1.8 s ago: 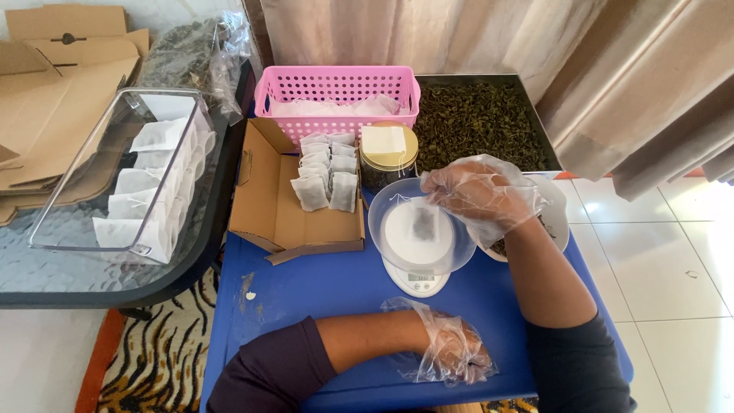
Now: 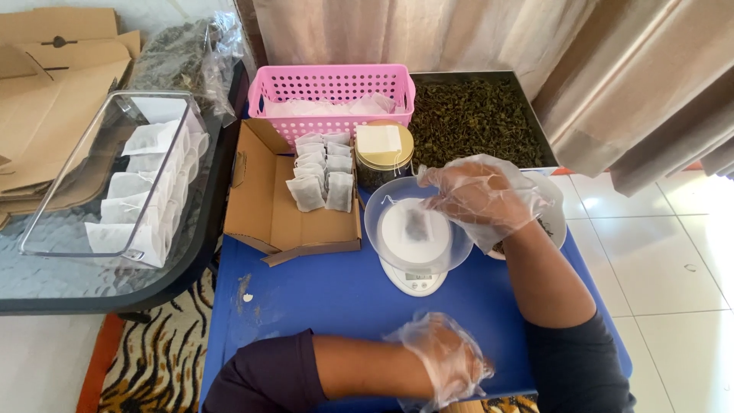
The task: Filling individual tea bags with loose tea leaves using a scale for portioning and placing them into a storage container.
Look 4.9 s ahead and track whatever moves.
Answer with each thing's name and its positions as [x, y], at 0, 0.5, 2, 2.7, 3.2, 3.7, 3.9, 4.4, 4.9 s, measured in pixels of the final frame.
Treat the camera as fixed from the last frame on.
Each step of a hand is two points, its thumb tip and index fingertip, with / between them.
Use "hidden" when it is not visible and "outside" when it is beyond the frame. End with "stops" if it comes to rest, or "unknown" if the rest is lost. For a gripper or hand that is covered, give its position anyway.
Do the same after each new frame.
white filled tea bag: [417, 223] [417, 223] [417, 223] [417, 223] [417, 223] [417, 223] [417, 223] [418, 226] [419, 189]
left hand: [476, 393]/[489, 371] [486, 402]/[500, 358] [499, 378]/[506, 335] outside/[515, 359] outside/[514, 359] outside/[515, 359] [490, 386]/[490, 375] [467, 314]/[499, 300] [434, 206]/[406, 167]
right hand: [429, 202]/[422, 180] [431, 199]/[425, 183] [432, 198]/[424, 182] [435, 196]/[424, 178] [431, 191]/[427, 186] [433, 197]/[425, 183] [430, 192]/[422, 183] [424, 198]/[424, 201] [437, 176]/[435, 176]

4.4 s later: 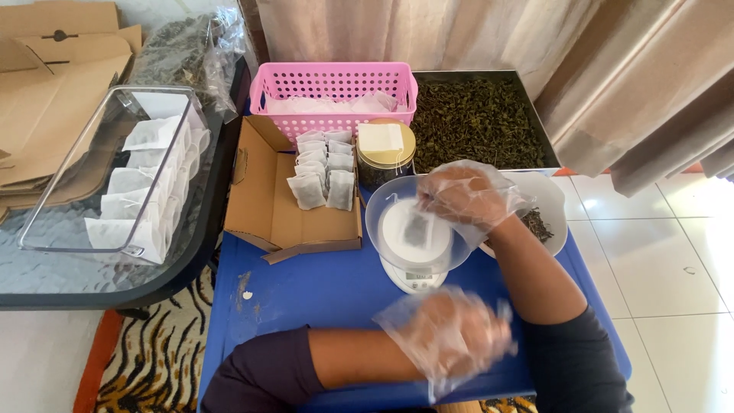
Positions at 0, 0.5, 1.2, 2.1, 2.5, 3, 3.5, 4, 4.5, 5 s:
white filled tea bag: [419, 226] [420, 190] [412, 179] [401, 169] [401, 168] [401, 167] [403, 167] [395, 173] [391, 161] [331, 198]
left hand: [467, 315]/[499, 300] [435, 206]/[407, 167] [413, 193]/[413, 171] [382, 177]/[386, 166] [382, 176]/[385, 166] [381, 174]/[385, 164] [387, 177]/[379, 170] [407, 177]/[408, 165] [426, 218]/[431, 217] [447, 346]/[437, 343]
right hand: [425, 198]/[425, 201] [438, 176]/[436, 177] [413, 174]/[412, 172] [440, 150]/[437, 153] [448, 150]/[444, 150] [437, 124]/[435, 121] [453, 134]/[464, 102] [430, 151]/[427, 136] [402, 147]/[391, 155] [338, 174]/[336, 187]

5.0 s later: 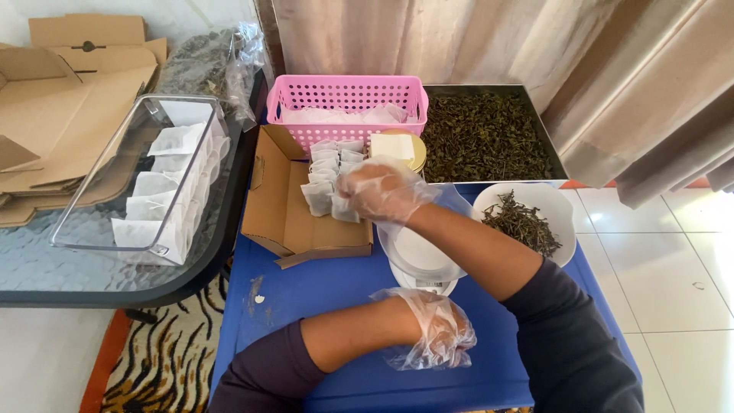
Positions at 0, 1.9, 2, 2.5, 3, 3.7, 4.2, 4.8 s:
right hand: [352, 182]/[350, 194] [374, 189]/[379, 190] [359, 201]/[370, 193] [355, 187]/[362, 189] [471, 119]/[476, 125] [444, 140]/[440, 111] [468, 133]/[447, 115] [455, 125]/[441, 105]

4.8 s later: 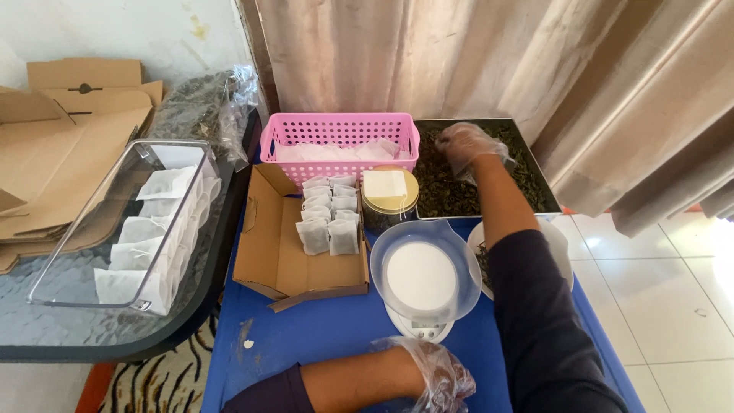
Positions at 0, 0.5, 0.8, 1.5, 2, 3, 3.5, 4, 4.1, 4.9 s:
right hand: [451, 164]/[436, 145] [471, 157]/[471, 166] [519, 240]/[508, 235] [501, 180]/[479, 168] [462, 164]/[444, 142] [480, 167]/[467, 161] [481, 186]/[464, 173] [465, 159]/[471, 169] [472, 182]/[480, 189] [457, 163]/[446, 164]

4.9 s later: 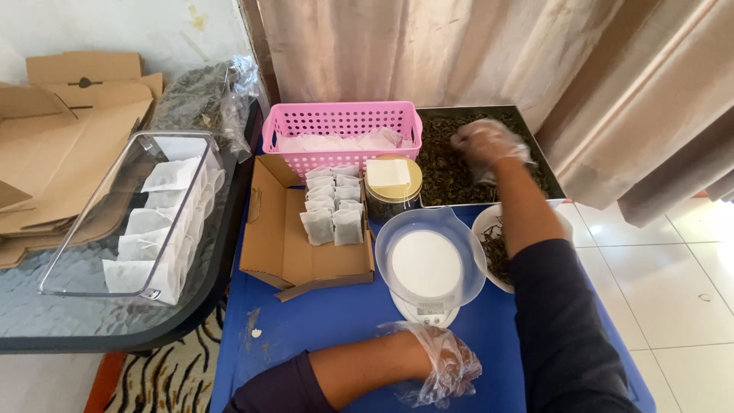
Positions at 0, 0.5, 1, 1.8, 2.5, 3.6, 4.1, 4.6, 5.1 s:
left hand: [468, 390]/[456, 384] [466, 388]/[456, 382] [470, 391]/[457, 382] [471, 390]/[461, 382] [467, 391]/[457, 382] [469, 385]/[455, 370] [419, 323]/[425, 292] [339, 216]/[349, 200] [344, 225]/[358, 212]
right hand: [461, 145]/[450, 147] [445, 157]/[441, 146] [477, 125]/[491, 140] [440, 148]/[456, 135] [483, 154]/[484, 164] [512, 249]/[514, 229] [543, 189]/[559, 197] [509, 194]/[510, 184] [530, 202]/[529, 208]

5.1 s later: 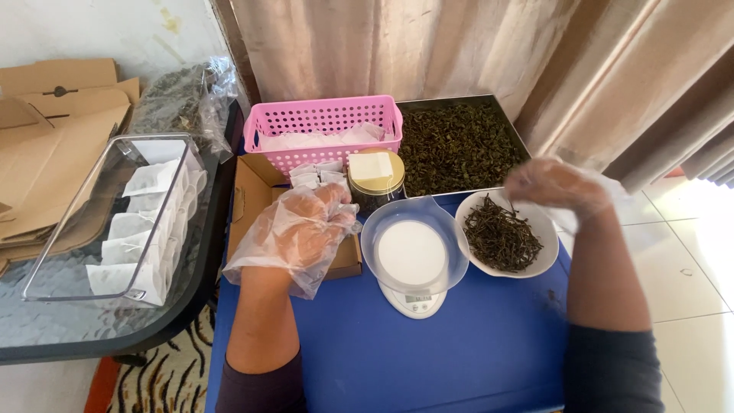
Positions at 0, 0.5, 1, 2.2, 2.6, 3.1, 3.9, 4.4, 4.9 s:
left hand: [319, 215]/[333, 203] [319, 218]/[323, 205] [317, 217]/[308, 212] [354, 238]/[346, 210] [355, 241]/[346, 208] [295, 227]/[317, 227] [300, 227]/[317, 223] stops
right hand: [502, 186]/[503, 192] [476, 173]/[481, 169] [434, 143]/[434, 148] [466, 173]/[467, 164] [462, 130]/[455, 124] [507, 193]/[502, 189] [484, 156]/[481, 158] [510, 169]/[507, 166] [477, 156]/[475, 157]

